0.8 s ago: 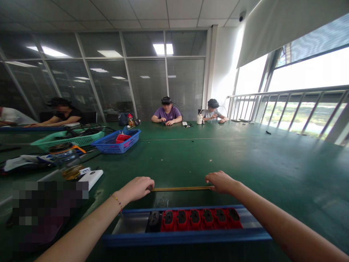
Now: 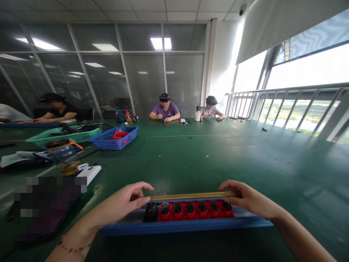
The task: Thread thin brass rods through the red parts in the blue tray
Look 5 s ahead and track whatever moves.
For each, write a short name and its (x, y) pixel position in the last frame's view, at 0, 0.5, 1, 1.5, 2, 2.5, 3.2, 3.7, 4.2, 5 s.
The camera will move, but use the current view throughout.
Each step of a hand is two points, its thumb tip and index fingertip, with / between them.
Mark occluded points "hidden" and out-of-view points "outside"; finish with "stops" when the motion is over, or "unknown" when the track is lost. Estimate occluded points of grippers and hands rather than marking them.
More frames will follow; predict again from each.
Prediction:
thin brass rod: (191, 194) (189, 203) (190, 203) (197, 178) (177, 185) (180, 183) (180, 183) (180, 183) (178, 183) (180, 180)
thin brass rod: (191, 195) (189, 206) (191, 205) (195, 206) (191, 205) (182, 187) (182, 184) (181, 184) (178, 185) (180, 181)
thin brass rod: (191, 197) (189, 208) (189, 208) (190, 208) (190, 208) (190, 208) (182, 207) (190, 185) (178, 186) (180, 181)
left hand: (150, 198)/(153, 192) (153, 203)/(153, 206) (153, 204)/(154, 204) (149, 203)/(148, 205) (144, 205)/(142, 213) (138, 187)/(139, 190) (148, 186)/(149, 185) (146, 181)/(149, 181) (145, 189)/(148, 186) (146, 182)/(148, 183)
right hand: (227, 198)/(221, 193) (226, 199)/(223, 202) (228, 199)/(232, 206) (230, 170)/(232, 179) (210, 183)/(209, 184) (219, 170)/(218, 171) (231, 205)/(233, 210) (231, 184)/(233, 192) (209, 183)/(209, 185) (216, 185)/(211, 185)

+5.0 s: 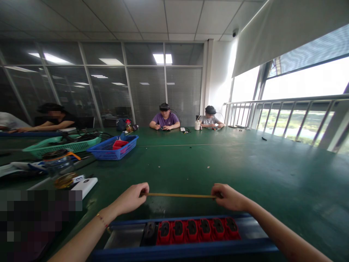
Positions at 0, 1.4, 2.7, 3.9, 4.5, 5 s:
thin brass rod: (181, 194) (189, 222) (176, 195) (180, 194) stops
thin brass rod: (181, 195) (189, 224) (191, 224) (182, 196) stops
thin brass rod: (181, 196) (189, 228) (192, 227) (183, 228) (192, 215) (185, 198)
left hand: (145, 196)/(146, 197) (148, 223)/(147, 226) (143, 224)/(142, 231) (149, 199)/(150, 196) stops
right hand: (219, 200)/(214, 200) (231, 217)/(230, 218) (209, 196)/(210, 197) (237, 221)/(237, 225) (242, 194)/(247, 205) (221, 193)/(225, 201)

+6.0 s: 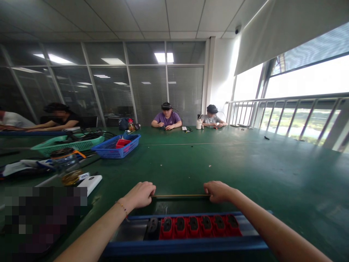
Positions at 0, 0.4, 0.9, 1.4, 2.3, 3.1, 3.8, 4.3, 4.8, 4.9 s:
thin brass rod: (181, 195) (187, 195) (191, 218) (191, 219) (197, 208) (179, 200) (177, 196) (184, 196) stops
thin brass rod: (181, 196) (187, 196) (191, 220) (191, 221) (197, 221) (194, 220) (194, 218) (183, 201) (186, 200) (186, 199)
thin brass rod: (181, 196) (188, 197) (192, 223) (191, 225) (193, 227) (193, 227) (193, 227) (193, 227) (193, 227) (187, 225)
left hand: (148, 196)/(152, 198) (148, 196)/(153, 187) (152, 215)/(153, 216) (153, 217)/(155, 217) (153, 216)/(155, 212) (148, 217)/(144, 225) (145, 217)/(144, 223) (144, 197)/(143, 202) (150, 199)/(151, 198) (150, 199)/(151, 199)
right hand: (214, 198)/(207, 195) (224, 197)/(219, 193) (233, 216)/(229, 215) (232, 215)/(225, 211) (239, 193)/(242, 204) (213, 197)/(216, 198) (211, 194)/(213, 193) (217, 190)/(213, 188) (234, 211)/(238, 220) (235, 218)/(240, 228)

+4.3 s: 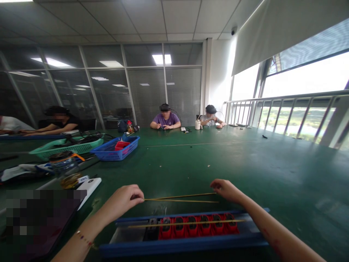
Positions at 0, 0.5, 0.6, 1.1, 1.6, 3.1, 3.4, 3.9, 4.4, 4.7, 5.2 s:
thin brass rod: (180, 196) (180, 196) (180, 196) (180, 196) (180, 196) (182, 191) (184, 210) (187, 221) (191, 219) (191, 219) (197, 209)
thin brass rod: (182, 201) (185, 199) (185, 199) (183, 198) (184, 198) (182, 192) (184, 211) (187, 223) (192, 221) (192, 221) (197, 223)
thin brass rod: (187, 223) (187, 223) (182, 222) (193, 199) (186, 199) (181, 192) (183, 211) (186, 225) (191, 224) stops
left hand: (143, 198)/(142, 203) (149, 200)/(151, 199) (149, 200)/(150, 199) (149, 199)/(149, 200) (153, 195)/(150, 199) (147, 194)/(150, 195) (145, 214)/(151, 206) (150, 226)/(150, 225) (152, 219)/(149, 224) stops
right hand: (215, 189)/(211, 188) (231, 209)/(235, 218) (232, 216)/(238, 225) (242, 191)/(250, 206) (224, 198)/(231, 203) (218, 196)/(214, 198) (233, 214)/(226, 212) (237, 223)/(226, 207) (235, 216)/(230, 214) (236, 217)/(240, 225) (244, 192)/(245, 206)

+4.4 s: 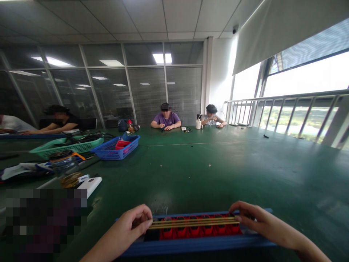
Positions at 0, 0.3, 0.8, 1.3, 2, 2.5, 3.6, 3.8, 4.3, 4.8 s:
thin brass rod: (194, 220) (193, 219) (199, 210) (185, 189) (179, 193) (183, 194) (183, 194) (183, 194) (178, 195) (180, 195)
thin brass rod: (194, 222) (193, 221) (199, 224) (197, 223) (196, 220) (185, 200) (184, 195) (183, 196) (178, 196) (180, 196)
thin brass rod: (194, 225) (193, 225) (195, 225) (195, 225) (195, 225) (195, 225) (195, 195) (187, 201) (177, 199) (180, 197)
left hand: (153, 220)/(151, 224) (153, 220)/(150, 225) (153, 220)/(151, 222) (149, 221)/(145, 229) (143, 217)/(148, 217) (149, 196)/(149, 201) (150, 196)/(151, 198) (151, 195)/(149, 198) (148, 203)/(152, 198) (144, 199)/(149, 200)
right hand: (238, 217)/(232, 215) (239, 218)/(243, 226) (246, 192)/(248, 206) (221, 181)/(221, 188) (213, 192)/(211, 192) (223, 181)/(220, 182) (236, 186)/(238, 195) (225, 192)/(231, 200) (209, 194)/(208, 192) (215, 197)/(210, 197)

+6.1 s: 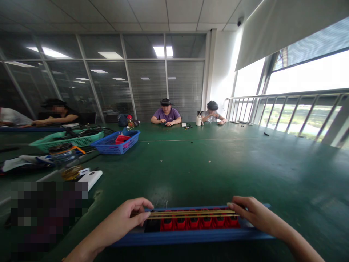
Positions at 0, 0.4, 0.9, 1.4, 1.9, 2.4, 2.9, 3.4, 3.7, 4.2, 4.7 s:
thin brass rod: (191, 211) (193, 203) (190, 195) (183, 187) (177, 193) (180, 188) (184, 190) (184, 190) (184, 190) (184, 190) (181, 191)
thin brass rod: (191, 214) (193, 213) (193, 213) (194, 213) (193, 213) (189, 196) (182, 193) (184, 192) (183, 192) stops
thin brass rod: (191, 216) (188, 216) (188, 216) (188, 216) (188, 216) (188, 216) (188, 216) (183, 215) (187, 209) (190, 187) (179, 194)
left hand: (152, 212)/(153, 211) (150, 208)/(153, 209) (142, 206)/(141, 215) (147, 212)/(144, 221) (147, 216)/(145, 222) (139, 195)/(140, 197) (149, 194)/(149, 194) (152, 190)/(151, 190) (149, 192)/(149, 193) (148, 189)/(147, 192) (146, 196)/(147, 193)
right hand: (231, 206)/(237, 216) (232, 189)/(238, 199) (227, 169)/(232, 178) (216, 174)/(220, 183) (212, 189)/(213, 191) (213, 186)/(213, 186) (240, 210)/(232, 202) (236, 218)/(242, 225) (244, 198)/(249, 214) (233, 180)/(236, 193) (217, 196)/(219, 198)

